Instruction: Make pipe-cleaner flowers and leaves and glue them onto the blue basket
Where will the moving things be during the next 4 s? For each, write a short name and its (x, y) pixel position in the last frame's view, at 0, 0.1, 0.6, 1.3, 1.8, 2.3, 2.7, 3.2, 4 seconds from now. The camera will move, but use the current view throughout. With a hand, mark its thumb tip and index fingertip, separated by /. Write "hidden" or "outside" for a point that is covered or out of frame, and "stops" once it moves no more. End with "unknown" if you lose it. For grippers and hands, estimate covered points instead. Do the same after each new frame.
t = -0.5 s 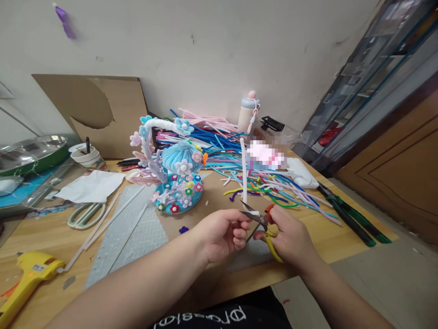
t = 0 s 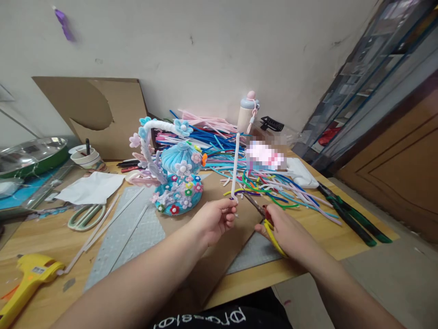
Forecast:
long white pipe cleaner: (235, 166) (232, 167) (277, 179) (255, 181) (232, 172) stops
scissors with red and yellow handles: (267, 222) (265, 225) (256, 225) (251, 220) (247, 215) (244, 203) stops
small white pipe-cleaner bud: hidden hidden hidden hidden (229, 195) (197, 237) hidden hidden hidden
left hand: (237, 203)/(236, 205) (237, 203)/(235, 206) (235, 208)/(234, 209) (232, 206)/(232, 207) (232, 197)/(229, 204) (198, 237)/(195, 241) (123, 277)/(128, 286) (127, 272)/(130, 281) (130, 274)/(132, 283)
right hand: (256, 223)/(266, 221) (254, 227)/(264, 222) (245, 224)/(257, 224) (241, 220)/(252, 223) (238, 212)/(250, 220) (238, 206)/(242, 205) (196, 232)/(202, 228) (195, 223)/(197, 226) (196, 223)/(197, 226)

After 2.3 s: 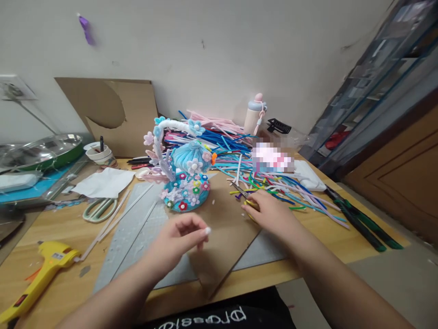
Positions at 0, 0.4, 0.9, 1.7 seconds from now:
left hand: (208, 230)/(205, 234) (135, 266)/(139, 275) (138, 262)/(141, 271) (141, 264)/(142, 273)
right hand: (244, 205)/(248, 204) (204, 227)/(209, 224) (203, 219)/(204, 222) (203, 219)/(204, 223)

